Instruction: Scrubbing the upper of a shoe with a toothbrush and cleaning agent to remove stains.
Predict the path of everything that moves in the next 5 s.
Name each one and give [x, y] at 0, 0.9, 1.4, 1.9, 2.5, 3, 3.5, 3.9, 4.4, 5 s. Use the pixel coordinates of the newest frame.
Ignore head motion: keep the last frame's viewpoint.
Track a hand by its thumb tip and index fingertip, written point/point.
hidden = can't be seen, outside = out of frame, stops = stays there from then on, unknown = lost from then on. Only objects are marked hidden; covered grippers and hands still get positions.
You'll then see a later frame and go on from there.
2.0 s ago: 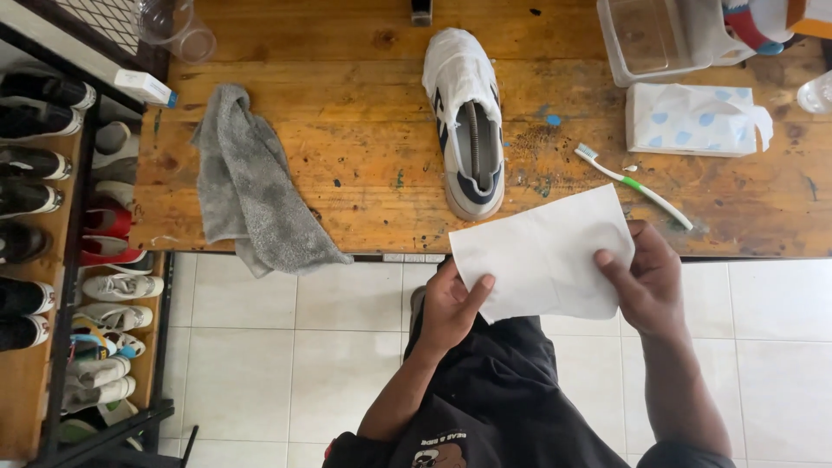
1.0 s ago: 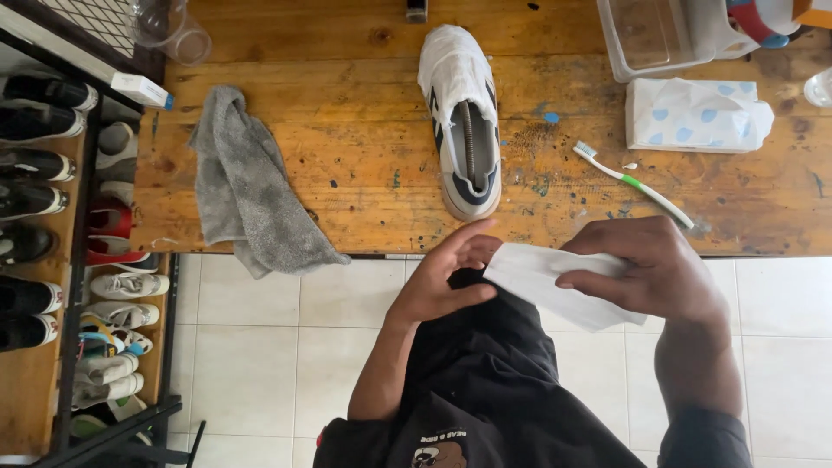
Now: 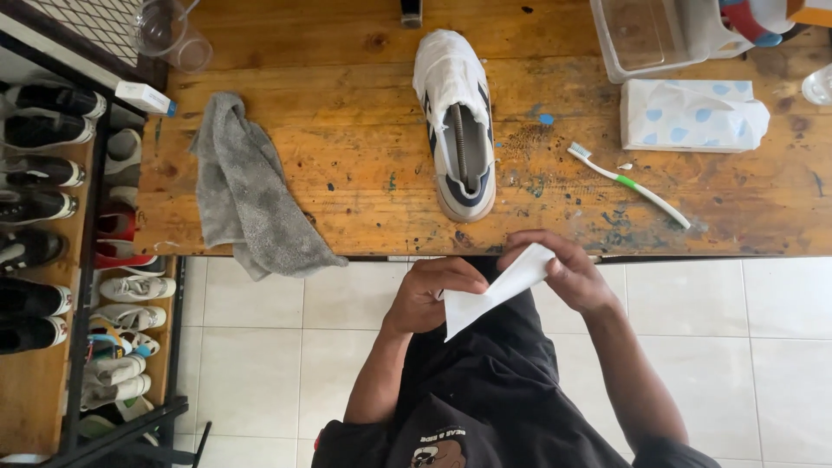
white tissue sheet: [494, 291] [480, 234] [475, 210] [474, 209] [470, 211] [469, 211] [471, 210] [473, 215] [478, 215] [478, 237]
left hand: [480, 299]/[489, 291] [428, 233]/[433, 225] [428, 201]/[428, 186] [429, 191]/[432, 188] [434, 182]/[422, 171] [452, 219]/[442, 183] [451, 201]/[455, 182] [452, 204]/[455, 201] [451, 202]/[455, 193] [458, 231]/[453, 199]
right hand: [551, 261]/[509, 238] [523, 227]/[530, 213] [523, 192]/[521, 184] [514, 182]/[512, 174] [495, 169]/[497, 166] [493, 211]/[490, 182] [490, 199]/[494, 177] [497, 195]/[492, 194] [493, 211]/[485, 195] [495, 235]/[497, 226]

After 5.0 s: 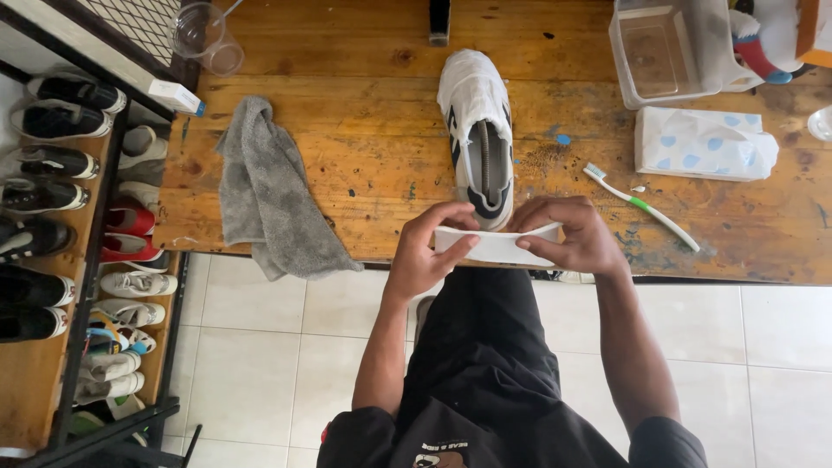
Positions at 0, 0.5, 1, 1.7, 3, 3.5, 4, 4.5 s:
white tissue sheet: [497, 247] [499, 226] [495, 220] [491, 216] [493, 220] [493, 221] [492, 222] [492, 231]
left hand: [478, 240]/[475, 209] [459, 200]/[456, 186] [456, 191]/[449, 178] [454, 214]/[453, 218] [461, 220]/[465, 211] [462, 220]/[465, 212] [461, 221]/[466, 213] [463, 224]/[467, 221]
right hand: [513, 246]/[516, 237] [523, 192]/[524, 189] [520, 182]/[520, 180] [528, 200]/[557, 190] [522, 207]/[518, 202] stops

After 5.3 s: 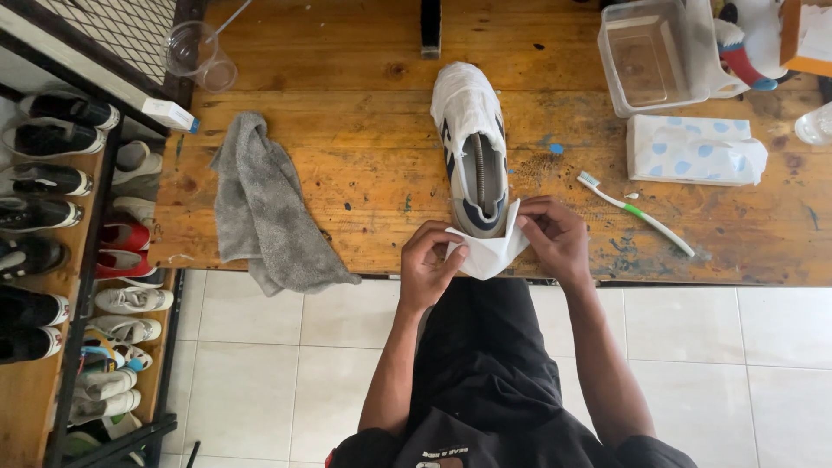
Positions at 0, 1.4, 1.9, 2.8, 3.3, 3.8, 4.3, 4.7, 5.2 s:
white tissue sheet: [489, 254] [535, 209] stops
black spring shoe tree: [480, 162] [480, 162] [481, 161] [480, 153] [483, 147] [482, 144] [478, 141] [474, 151] [485, 172]
left hand: [463, 245]/[461, 240] [501, 247]/[449, 198] [516, 226]/[447, 186] [504, 230]/[443, 187] stops
right hand: [519, 217]/[516, 211] [563, 186]/[573, 163] [476, 197]/[492, 207] [474, 177]/[487, 192] [475, 171]/[481, 191] [476, 169]/[479, 191] [473, 160]/[477, 184] [474, 172]/[473, 204] [483, 207]/[493, 164]

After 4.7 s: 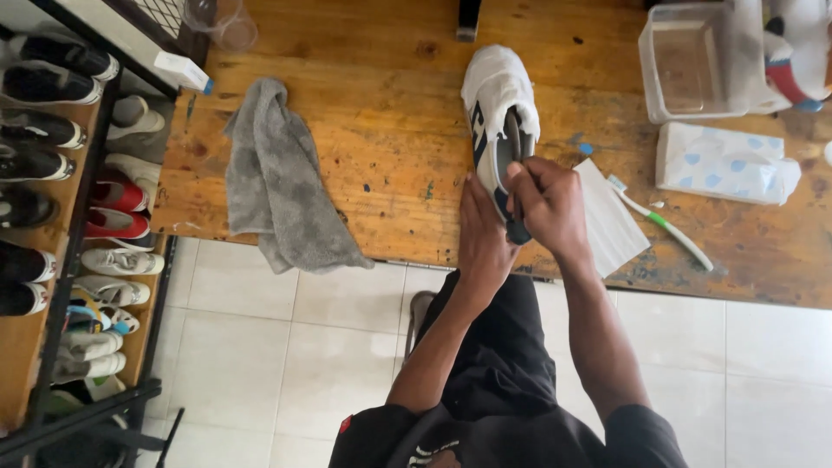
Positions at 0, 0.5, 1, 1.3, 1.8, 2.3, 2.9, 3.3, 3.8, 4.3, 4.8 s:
white sneaker with dark stripes: [501, 139] [502, 137] [501, 137] [503, 138] [503, 138] [507, 142] [517, 143] stops
black spring shoe tree: [515, 143] [523, 166] [547, 229] [548, 215] [554, 194] [684, 143] [587, 80] stops
left hand: [528, 226]/[474, 176] [528, 226]/[469, 176] [536, 226]/[458, 172] [541, 227]/[462, 175] [537, 219]/[470, 178] [545, 234]/[474, 184] [499, 169]/[499, 139] [522, 144]/[524, 121] [513, 143]/[519, 107] [509, 137]/[519, 109] [515, 138]/[517, 119]
right hand: [512, 165]/[506, 198] [518, 202]/[530, 159] [575, 307]/[569, 257] [573, 279]/[566, 233] [588, 220]/[570, 250] [703, 256]/[688, 257] [613, 140]/[621, 124] [578, 138]/[578, 124] [539, 131]/[530, 110] [533, 132]/[533, 119] [537, 125]/[528, 119]

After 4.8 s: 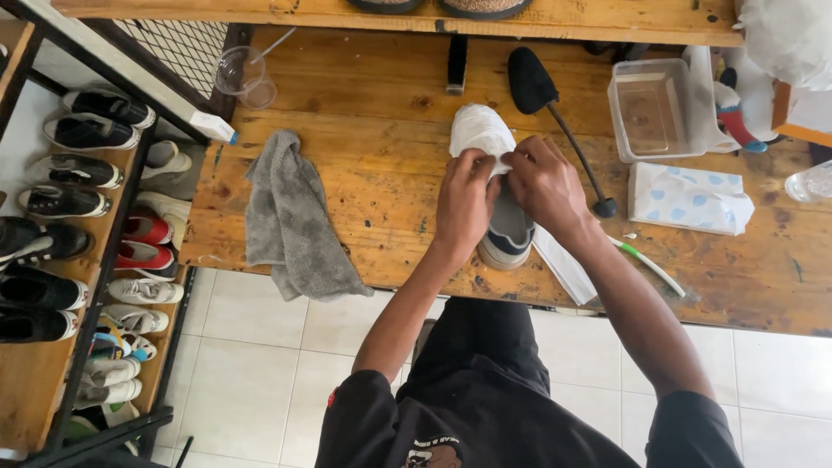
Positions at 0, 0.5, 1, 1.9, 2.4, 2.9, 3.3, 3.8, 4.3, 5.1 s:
white tissue sheet: [564, 264] [564, 264] [564, 264] [564, 264] [564, 264] [569, 240] [582, 213] [522, 191] [509, 203] [531, 218]
left hand: [494, 178]/[494, 162] [489, 177]/[489, 148] [503, 196]/[476, 152] [505, 191]/[476, 154] [501, 239]/[491, 219] [540, 252]/[534, 239] [510, 243]/[504, 219] [494, 237]/[486, 215] [491, 239]/[488, 218] [519, 252]/[511, 229]
right hand: [513, 166]/[505, 160] [514, 160]/[498, 151] [514, 189]/[521, 151] [509, 196]/[527, 140] [588, 255]/[594, 237] [596, 260]/[598, 251] [619, 250]/[639, 222] [548, 206]/[534, 184] [559, 207]/[545, 186] [556, 210]/[535, 202]

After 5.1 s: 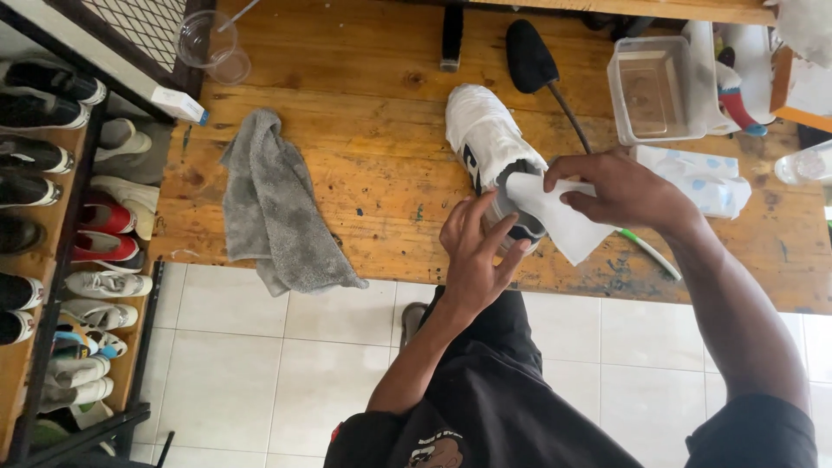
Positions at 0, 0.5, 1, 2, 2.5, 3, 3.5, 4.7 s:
white tissue sheet: [559, 214] [534, 200] [535, 202] [534, 200] [553, 204] [544, 205] [573, 193] [551, 190]
left hand: [528, 244]/[517, 219] [539, 247]/[527, 217] [558, 246]/[546, 220] [532, 247]/[536, 234] [529, 187]/[535, 169] [495, 198]/[497, 182] [541, 228]/[562, 170] [549, 155]/[566, 121]
right hand: [565, 199]/[543, 190] [554, 178]/[528, 173] [530, 182]/[522, 176] [542, 190]/[535, 180] [551, 208]/[555, 176] [531, 210]/[533, 199] [580, 200]/[567, 189] [576, 192]/[569, 180]

